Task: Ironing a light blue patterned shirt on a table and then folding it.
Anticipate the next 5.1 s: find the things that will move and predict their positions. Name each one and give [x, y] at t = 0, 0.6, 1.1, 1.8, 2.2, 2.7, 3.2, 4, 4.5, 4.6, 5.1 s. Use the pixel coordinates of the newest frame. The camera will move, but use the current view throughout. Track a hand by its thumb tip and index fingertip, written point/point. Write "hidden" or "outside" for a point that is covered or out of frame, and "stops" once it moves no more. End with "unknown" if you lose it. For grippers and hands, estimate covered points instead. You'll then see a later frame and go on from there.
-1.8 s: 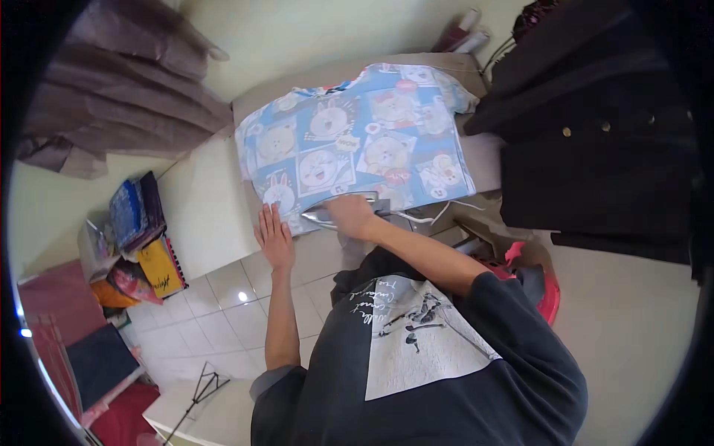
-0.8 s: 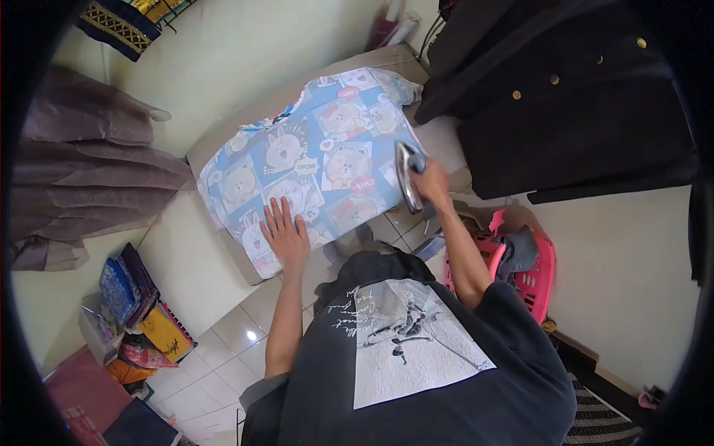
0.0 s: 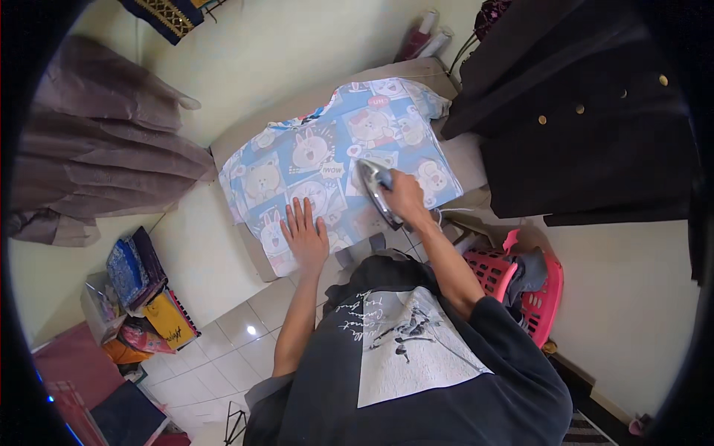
silver and blue-gray iron: [380, 191] [418, 161] [418, 138] [415, 160] [412, 172] [429, 196] [446, 194] [441, 192] [358, 207] [351, 200] [336, 189]
right hand: [385, 187]/[393, 178] [418, 157]/[427, 154] [415, 133]/[426, 131] [413, 157]/[422, 152] [412, 170]/[419, 165] [429, 194]/[436, 187] [444, 190]/[451, 182] [439, 189]/[445, 182] [361, 201]/[367, 192] [350, 194]/[356, 185] [329, 186]/[336, 176]

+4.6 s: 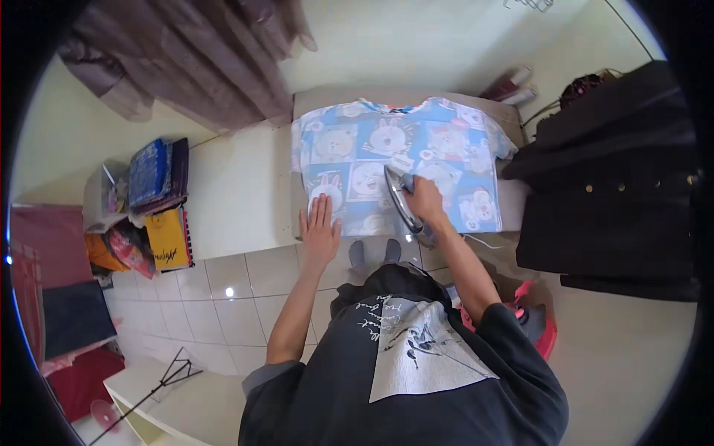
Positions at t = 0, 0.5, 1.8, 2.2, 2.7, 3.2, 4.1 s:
silver and blue-gray iron: [404, 197] [393, 182] [426, 188] [392, 167] [362, 155] [353, 151] [358, 141]
left hand: [337, 221]/[326, 198] [339, 222]/[327, 199] [335, 206]/[326, 183] [338, 177]/[331, 156] [326, 161]/[315, 140] [306, 121]/[302, 123] [299, 119]/[297, 122]
right hand: [406, 191]/[413, 186] [389, 177]/[398, 172] [425, 185]/[433, 180] [386, 165]/[394, 159] [362, 146]/[373, 140] [351, 145]/[360, 135] [353, 135]/[364, 130]

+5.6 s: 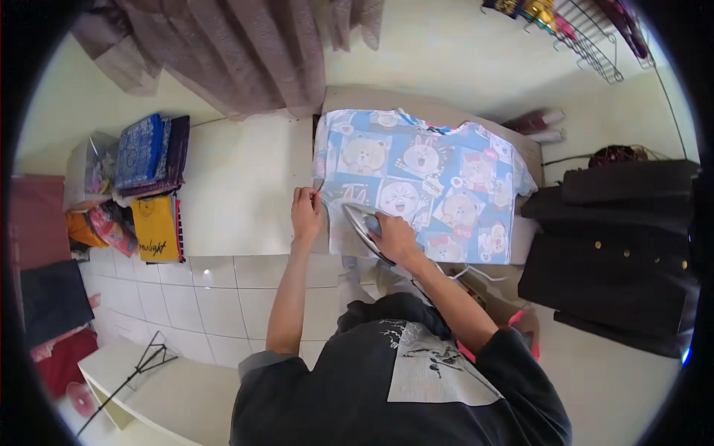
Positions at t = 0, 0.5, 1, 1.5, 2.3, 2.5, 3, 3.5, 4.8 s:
light blue cartoon-print shirt: [423, 187] [427, 191] [432, 190] [432, 190] [424, 191] [430, 191] [430, 193] [428, 194] [541, 383]
silver and blue-gray iron: [369, 230] [413, 232] [496, 243] [513, 251] [558, 262] [550, 262] stops
left hand: [321, 195]/[317, 195] [319, 198]/[324, 185] [360, 213]/[355, 187] [354, 212]/[348, 187] [319, 245]/[302, 242] [322, 245]/[307, 244] [323, 247]/[322, 248] [331, 252]/[329, 257] [126, 367]/[110, 313]
right hand: [370, 236]/[375, 219] [399, 229]/[406, 219] [481, 234]/[488, 232] [500, 238]/[503, 240] [532, 255]/[532, 251] [522, 256]/[526, 252] [491, 260]/[495, 260] [495, 256]/[495, 260] [623, 356]/[623, 348]

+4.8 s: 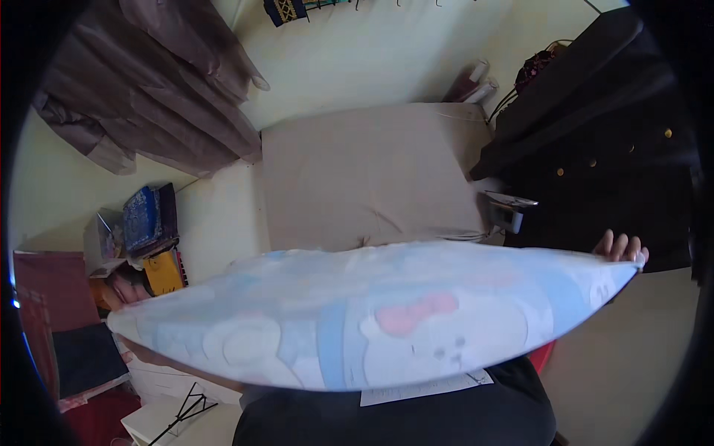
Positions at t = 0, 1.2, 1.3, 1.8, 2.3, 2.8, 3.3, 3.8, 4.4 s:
light blue cartoon-print shirt: [374, 312] [367, 200] [369, 198] [366, 201] [367, 192] stops
silver and blue-gray iron: [508, 211] [508, 211] [508, 211] [508, 211] [508, 211] [496, 182] [416, 181] [430, 166] [422, 152]
left hand: [110, 326]/[106, 292] [271, 144]/[268, 154] [277, 152]/[274, 159] [270, 154]/[263, 148] [359, 222]/[358, 197] [368, 209]/[365, 183] [378, 202]/[375, 176] [379, 203]/[376, 177] [375, 157]/[376, 135]
right hand: [639, 274]/[634, 264] [448, 124]/[450, 126] [445, 128]/[448, 127] [444, 135]/[446, 128] [486, 230]/[504, 235] [504, 195]/[506, 193] [421, 179]/[430, 181] [434, 162]/[443, 169] [424, 155]/[435, 161]

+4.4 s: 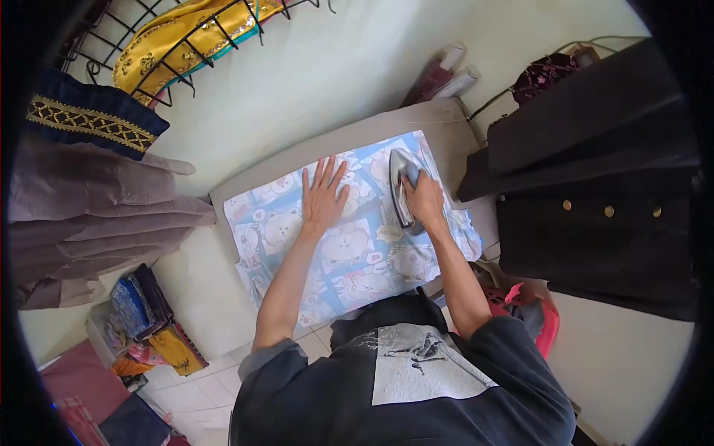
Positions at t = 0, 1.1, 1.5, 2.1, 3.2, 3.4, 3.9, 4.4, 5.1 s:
silver and blue-gray iron: [404, 185] [390, 200] [369, 200] [348, 256] [393, 204] [392, 205] [378, 226] [385, 219] [387, 220]
left hand: [348, 189]/[344, 164] [352, 188]/[346, 161] [325, 207]/[321, 180] unknown
right hand: [404, 181]/[418, 181] [404, 185]/[417, 189] [383, 185]/[395, 184] [375, 252]/[377, 237] [406, 195]/[416, 183] [406, 193]/[416, 183] [396, 208]/[401, 194] [396, 201]/[403, 187] [392, 200]/[399, 187]

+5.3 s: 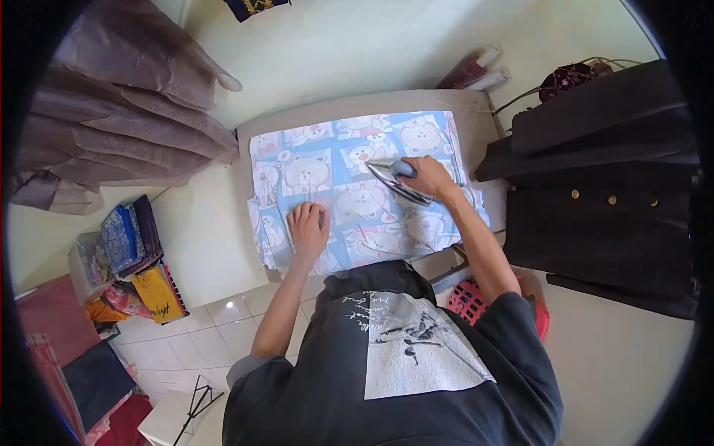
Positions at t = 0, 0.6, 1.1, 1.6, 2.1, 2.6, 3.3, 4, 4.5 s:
silver and blue-gray iron: [398, 181] [393, 174] [369, 166] [350, 169] [337, 157] [314, 166] [317, 154] [296, 171] [302, 177]
left hand: [328, 214]/[320, 207] [319, 216]/[296, 188] [301, 210]/[285, 190] [284, 176]/[274, 161] [265, 137]/[258, 137] [256, 140]/[250, 139] [258, 156]/[266, 136] [258, 180]/[240, 171] [261, 211]/[247, 206]
right hand: [405, 175]/[407, 164] [403, 184]/[397, 171] [374, 173]/[374, 160] [354, 168]/[355, 155] [337, 155]/[342, 143] [314, 161]/[315, 146] [315, 152]/[320, 140] [298, 169]/[297, 154] [305, 178]/[301, 160]

